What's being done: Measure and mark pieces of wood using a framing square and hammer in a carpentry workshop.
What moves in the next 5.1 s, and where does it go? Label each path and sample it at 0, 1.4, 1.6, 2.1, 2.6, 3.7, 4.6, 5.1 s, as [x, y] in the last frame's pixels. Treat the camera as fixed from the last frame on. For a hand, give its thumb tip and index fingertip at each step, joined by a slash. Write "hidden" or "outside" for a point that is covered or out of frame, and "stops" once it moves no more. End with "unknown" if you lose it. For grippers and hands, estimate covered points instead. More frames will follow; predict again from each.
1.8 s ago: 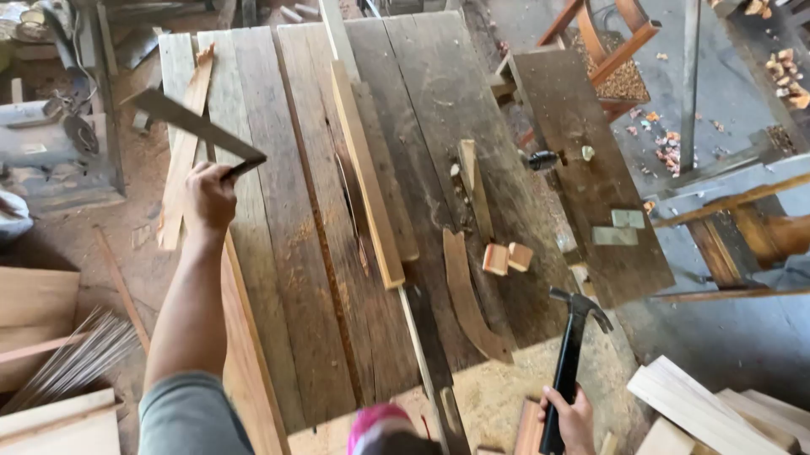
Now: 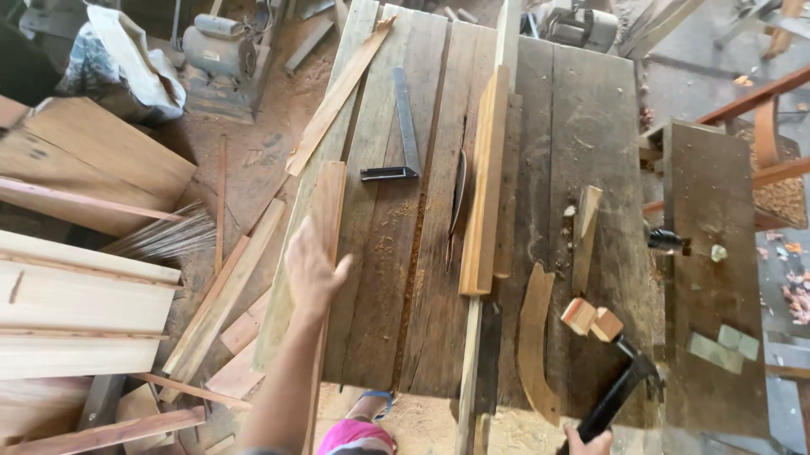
black claw hammer: [618, 392] outside stops
long reddish wooden board: [323, 284] [425, 388] [421, 380] [425, 367] [429, 363] [418, 410] [425, 388] [427, 375]
left hand: [351, 258]/[310, 221] [440, 345]/[426, 313] [436, 337]/[422, 305] [437, 327]/[424, 297] [436, 333]/[425, 300] outside [439, 351]/[422, 317] [439, 342]/[424, 308]
right hand: [566, 426]/[607, 426] outside outside outside outside outside outside outside

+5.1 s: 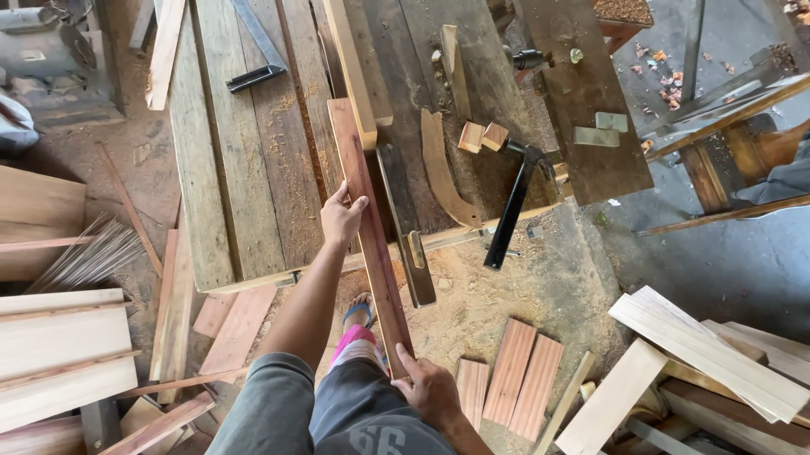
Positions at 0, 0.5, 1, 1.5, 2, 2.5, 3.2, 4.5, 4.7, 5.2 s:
long reddish wooden board: [371, 236] [371, 231] [369, 230] [367, 228] [365, 223] [362, 216] [358, 203] [358, 184] [356, 181] [355, 171]
left hand: [365, 199]/[343, 179] [364, 194]/[343, 174] [364, 191]/[342, 171] [361, 188]/[341, 169] [359, 184]/[338, 164] [356, 175]/[334, 157] [354, 165]/[333, 147] [359, 184]/[340, 171] [359, 178]/[339, 166] [357, 173]/[340, 159]
right hand: [393, 385]/[400, 343] [394, 380]/[400, 337] [391, 376]/[397, 336] [390, 372]/[394, 334] [388, 366]/[391, 333] [385, 356]/[388, 324] [379, 343]/[383, 309] [376, 318]/[382, 286] [376, 313]/[381, 281] [373, 303]/[377, 271]

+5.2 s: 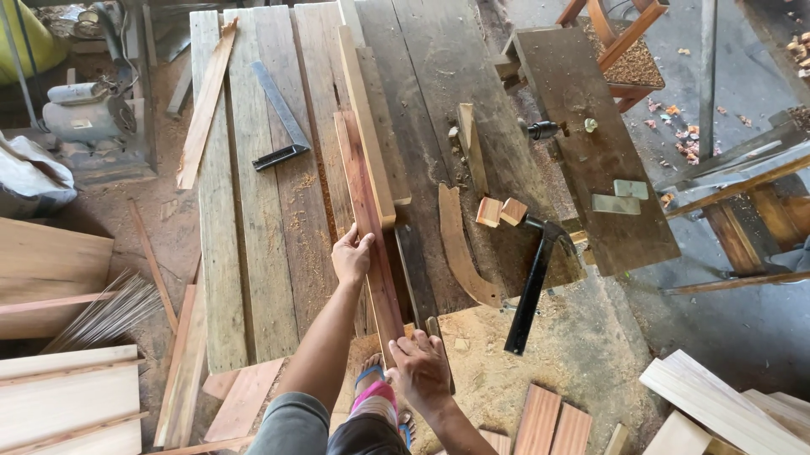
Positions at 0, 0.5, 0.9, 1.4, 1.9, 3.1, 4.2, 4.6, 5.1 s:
long reddish wooden board: [371, 236] [369, 228] [367, 221] [364, 212] [363, 206] [336, 175] [334, 171] [339, 160] [350, 158]
left hand: [372, 236]/[356, 221] [371, 226]/[355, 212] [370, 219]/[352, 206] [368, 212]/[350, 199] [367, 206]/[353, 195] [374, 241]/[365, 238] [367, 221]/[356, 217] stops
right hand: [388, 376]/[392, 342] [388, 361]/[390, 331] [383, 354]/[388, 323] [384, 344]/[388, 314] [385, 335]/[387, 305] [387, 305]/[384, 278] [369, 282]/[370, 257] [370, 281]/[373, 253] [440, 262]/[447, 249]

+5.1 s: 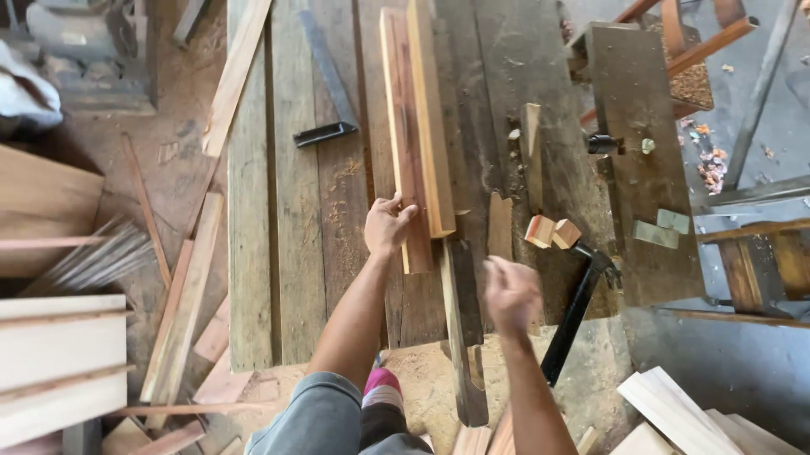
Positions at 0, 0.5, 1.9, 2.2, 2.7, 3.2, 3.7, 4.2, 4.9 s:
long reddish wooden board: [405, 139] [411, 140] [424, 154] [421, 148] [425, 140] [426, 122] [426, 110] [427, 96] [426, 79]
curved wooden push stick: [500, 240] [505, 265] [443, 307] [441, 298] [443, 288] [443, 271] [443, 256] [440, 241] [442, 219]
left hand: [416, 210]/[402, 200] [416, 206]/[399, 191] [408, 266]/[406, 232] [398, 255]/[403, 227] [403, 249]/[406, 221] [402, 234]/[407, 206] [401, 223]/[406, 193] [403, 205]/[405, 202] [405, 185]/[405, 184]
right hand: [484, 272]/[494, 259] [498, 316]/[524, 281] [443, 380]/[461, 337] [439, 371]/[459, 331] [445, 358]/[461, 317] [443, 336]/[460, 297] [445, 321]/[458, 283] [443, 303]/[456, 266] [440, 278]/[456, 241]

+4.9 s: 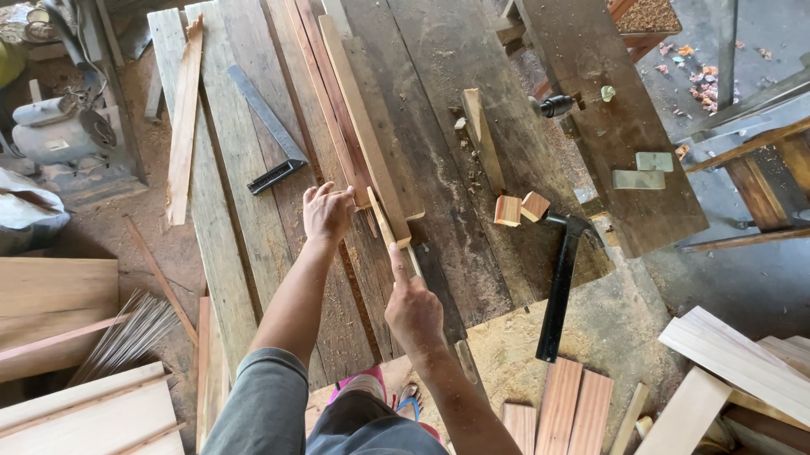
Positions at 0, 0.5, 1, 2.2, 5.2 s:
long reddish wooden board: [329, 95] [325, 84] [320, 75] outside [276, 29]
curved wooden push stick: [385, 225] [381, 211] [376, 201] [344, 106] hidden
sawn wooden strip: hidden hidden hidden [312, 87] [330, 83]
left hand: [352, 198]/[353, 196] [354, 191]/[352, 183] [352, 185]/[350, 176] [316, 87]/[308, 86] [298, 101]/[297, 91]
right hand: [396, 283]/[399, 244] [393, 269]/[397, 229] [391, 257]/[395, 218] [361, 150]/[361, 106] unknown

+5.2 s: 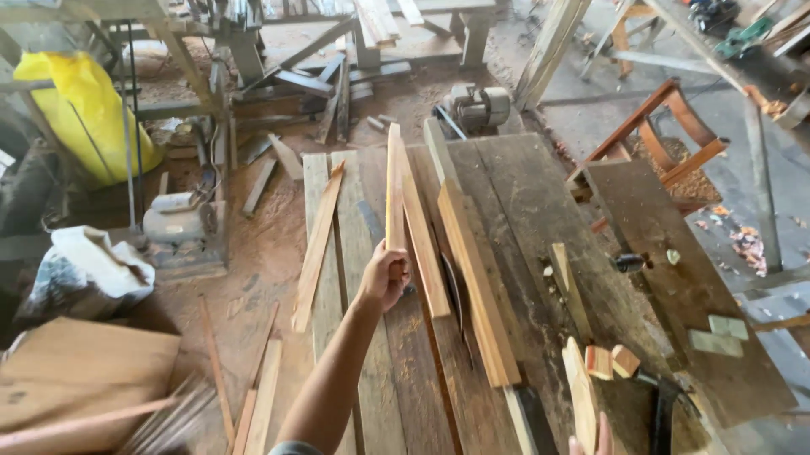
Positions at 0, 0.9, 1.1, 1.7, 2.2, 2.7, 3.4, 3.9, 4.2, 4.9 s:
metal try square with black handle: [371, 224] [371, 224] [371, 224] [371, 224] [371, 224] [371, 224] [371, 224] [342, 276] [267, 309] [404, 337]
long reddish wooden board: [395, 192] [387, 191] [377, 190] [380, 224] [374, 200] [372, 205] [384, 264] [403, 277] [396, 295] [371, 313]
curved wooden push stick: hidden [569, 394] [561, 390] [564, 394] [568, 397] [568, 408] [556, 419] stops
left hand: [402, 250]/[399, 239] [346, 203]/[397, 215] [337, 205]/[389, 216] [382, 275]/[390, 262] [359, 237]/[382, 223] [351, 237]/[382, 224] [378, 330]/[378, 332] [362, 319]/[357, 314] [285, 368]/[286, 363] [367, 358]/[370, 348]

